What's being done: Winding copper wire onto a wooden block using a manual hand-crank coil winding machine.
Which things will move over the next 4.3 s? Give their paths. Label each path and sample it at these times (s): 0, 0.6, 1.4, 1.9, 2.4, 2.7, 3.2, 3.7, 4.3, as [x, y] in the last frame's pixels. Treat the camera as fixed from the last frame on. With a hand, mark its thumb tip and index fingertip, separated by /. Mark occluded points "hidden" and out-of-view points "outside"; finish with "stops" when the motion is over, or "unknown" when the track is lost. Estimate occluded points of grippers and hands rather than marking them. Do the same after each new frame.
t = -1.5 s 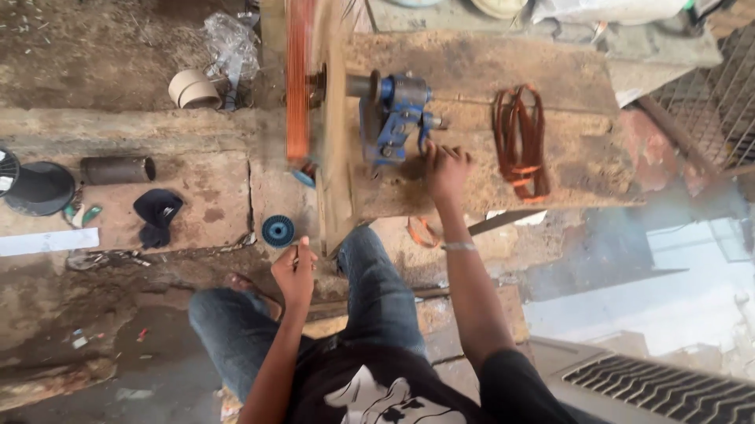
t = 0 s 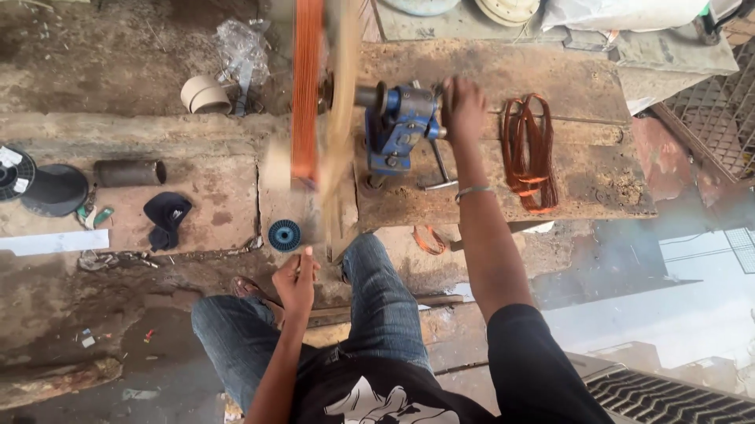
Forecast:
blue crank with black handle: [444, 108] [461, 118] [435, 136] [446, 154] stops
wooden winding arm with two cylindrical formers: [341, 94] [342, 96] [360, 82] [352, 119] [362, 87] [363, 56] [360, 37] hidden hidden
copper wire coil: [306, 90] [307, 86] [315, 90] [315, 115] stops
left hand: [307, 251]/[315, 270] [306, 254]/[311, 274] [312, 212]/[313, 233] [292, 194]/[264, 166] [331, 135]/[330, 118] [319, 90]/[321, 75] [277, 83]/[295, 73] [271, 91]/[299, 63] [280, 92]/[295, 77]
right hand: [444, 80]/[449, 84] [522, 67]/[496, 97] [439, 132]/[446, 138] [402, 175]/[407, 155] [348, 163]/[331, 153] [291, 134]/[267, 105] [312, 105]/[326, 96] [314, 74]/[317, 86] [302, 81]/[297, 84]

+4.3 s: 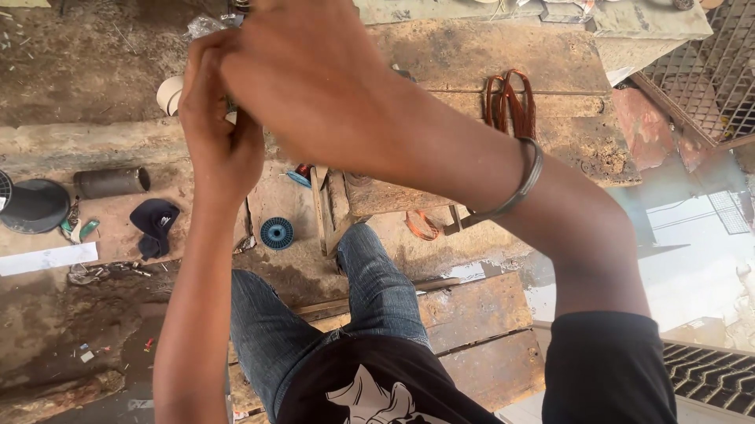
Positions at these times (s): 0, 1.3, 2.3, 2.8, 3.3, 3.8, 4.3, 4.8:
wooden winding arm with two cylindrical formers: hidden [344, 114] [344, 114] [331, 82] [323, 81] stops
copper wire coil: [288, 108] [288, 108] [288, 108] [272, 85] [254, 54] [254, 67] [257, 71] [240, 70]
left hand: [251, 87]/[263, 70] [192, 92]/[211, 140] [254, 121]/[264, 131] [239, 1]/[253, 44] outside/[260, 1] [247, 1]/[250, 9] outside/[208, 2] outside/[152, 25]
right hand: [269, 74]/[265, 77] [423, 330]/[396, 331] [368, 127]/[367, 115] [253, 186]/[299, 107] [299, 146]/[286, 138] [280, 133]/[262, 118] [277, 133]/[256, 120] [254, 133]/[247, 125]

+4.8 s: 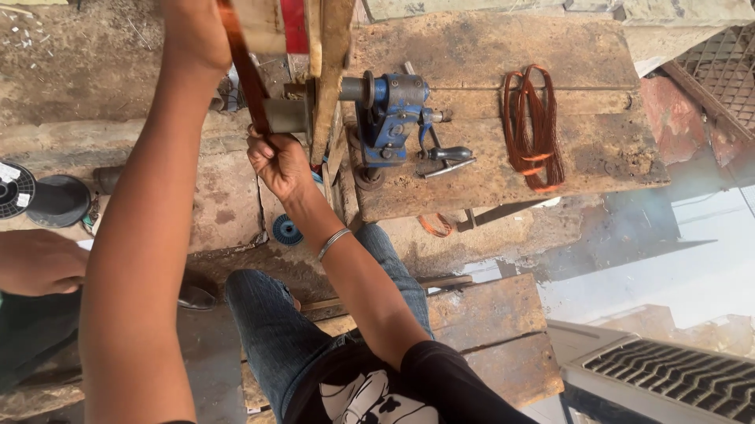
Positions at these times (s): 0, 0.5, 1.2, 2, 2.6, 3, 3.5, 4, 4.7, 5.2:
copper wire coil: [247, 68] [285, 243] [322, 244] [335, 241] [338, 237] [327, 244] [332, 251] [393, 197] [545, 122] [545, 122]
left hand: outside/[154, 25] [251, 209]/[264, 232] [321, 236]/[319, 231] [319, 219]/[327, 209] [312, 217]/[319, 211] [306, 218]/[309, 220] [276, 222]/[259, 230] [185, 189]/[204, 203] [290, 143]/[274, 112] [300, 129]/[304, 124]
right hand: [262, 131]/[256, 123] [306, 227]/[306, 207] [333, 251]/[331, 233] [352, 186]/[353, 192] [345, 204]/[351, 220] [339, 211]/[348, 238] [340, 249]/[342, 240] [488, 242]/[488, 244] [445, 152]/[456, 136] [425, 153]/[437, 125]

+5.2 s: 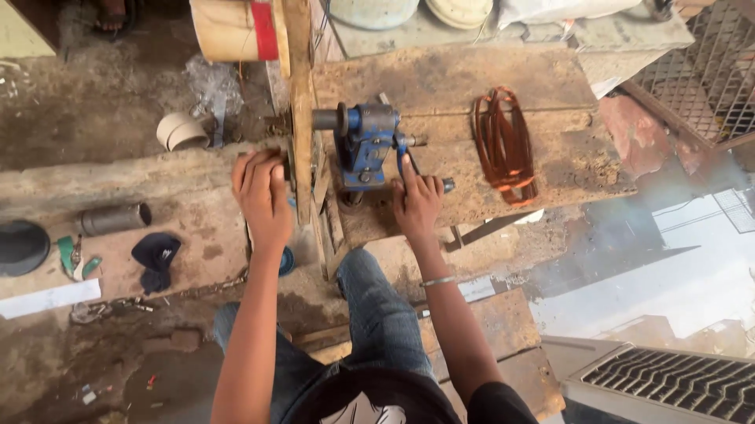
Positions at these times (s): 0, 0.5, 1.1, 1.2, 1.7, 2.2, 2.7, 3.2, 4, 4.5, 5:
blue crank with black handle: [405, 167] [406, 165] [405, 168] [406, 170] [412, 168] [411, 151] [420, 145] [418, 130] [406, 113] [402, 109] [401, 126]
wooden winding arm with two cylindrical formers: [302, 118] [304, 114] [304, 111] [302, 120] [319, 128] [303, 126] [312, 127] [302, 126] [311, 116] [317, 135] [316, 141]
left hand: [279, 165]/[283, 161] [277, 255]/[293, 257] [300, 289]/[308, 306] [297, 288]/[306, 307] [300, 287]/[308, 310] [299, 287]/[308, 309] [299, 286]/[310, 302] [298, 287]/[309, 304] [301, 288]/[311, 308] [300, 288]/[309, 306] [298, 289]/[307, 312]
right hand: [401, 181]/[410, 155] [405, 182]/[407, 154] [408, 183]/[407, 157] [411, 186]/[409, 157] [424, 182]/[415, 151] [417, 150]/[417, 135] [459, 101]/[452, 95] [463, 71]/[452, 79] [428, 64]/[430, 61] [412, 80]/[413, 72] [405, 112]/[400, 93]

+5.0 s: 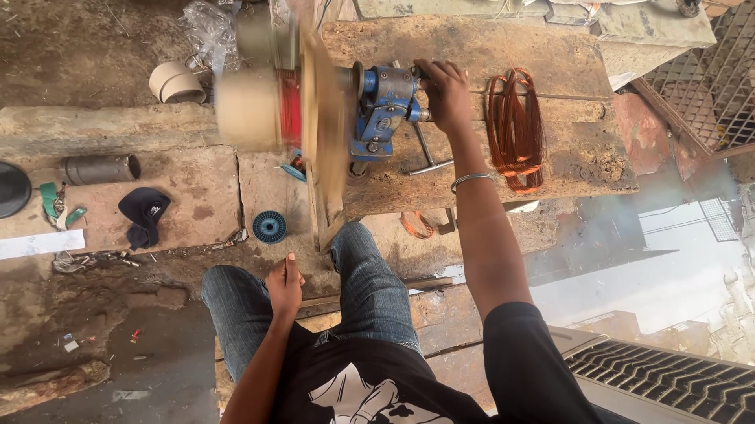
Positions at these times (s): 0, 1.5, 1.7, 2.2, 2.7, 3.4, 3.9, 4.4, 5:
blue crank with black handle: [418, 92] [410, 134] [410, 140] [416, 146] [425, 146] [442, 118] [442, 89] [433, 74] [424, 70]
wooden winding arm with two cylindrical formers: [326, 100] [313, 83] [325, 62] [334, 102] [341, 67] [327, 103] [321, 95] [319, 91] [320, 67]
thin copper wire coil: hidden [278, 75] [281, 59] [286, 84] [283, 66] [286, 80] [282, 76] [283, 77] [281, 51]
right hand: [420, 79]/[417, 58] [413, 154]/[413, 140] [411, 165]/[416, 151] [423, 180]/[426, 171] [445, 168]/[446, 165] [471, 97]/[466, 96] [472, 57]/[472, 40] [450, 64]/[469, 13] [423, 85]/[441, 34]

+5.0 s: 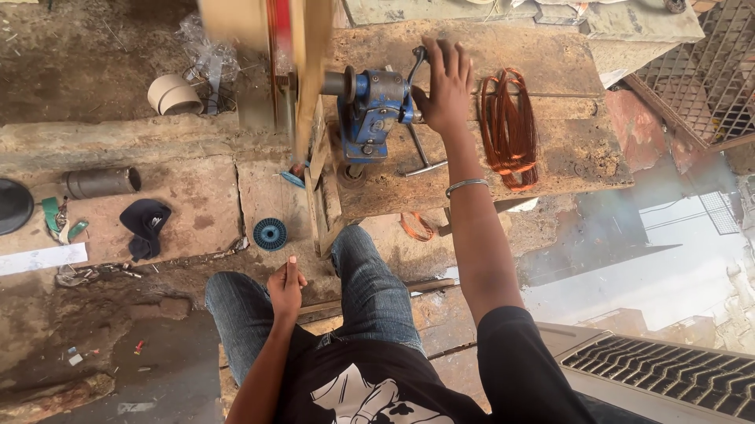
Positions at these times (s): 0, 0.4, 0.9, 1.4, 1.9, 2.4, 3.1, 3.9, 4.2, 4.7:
blue crank with black handle: [414, 73] [410, 91] [409, 109] [405, 129] [407, 142] [415, 147] [432, 135] [434, 94] [430, 80] [420, 75]
wooden winding arm with two cylindrical formers: [313, 73] [312, 96] [313, 95] [313, 100] [311, 85] [311, 77] [309, 88] [312, 87] [316, 92] [314, 93]
thin copper wire coil: [274, 59] [276, 88] [274, 89] [272, 94] [268, 82] [269, 77] [274, 90] [276, 94] [273, 81] [275, 86]
right hand: [414, 88]/[429, 37] [406, 116]/[414, 58] [405, 136]/[409, 100] [408, 159]/[410, 132] [419, 172]/[418, 159] [434, 180]/[433, 167] [466, 148]/[457, 135] [476, 81]/[467, 64] [467, 67]/[460, 45] [442, 63]/[441, 32]

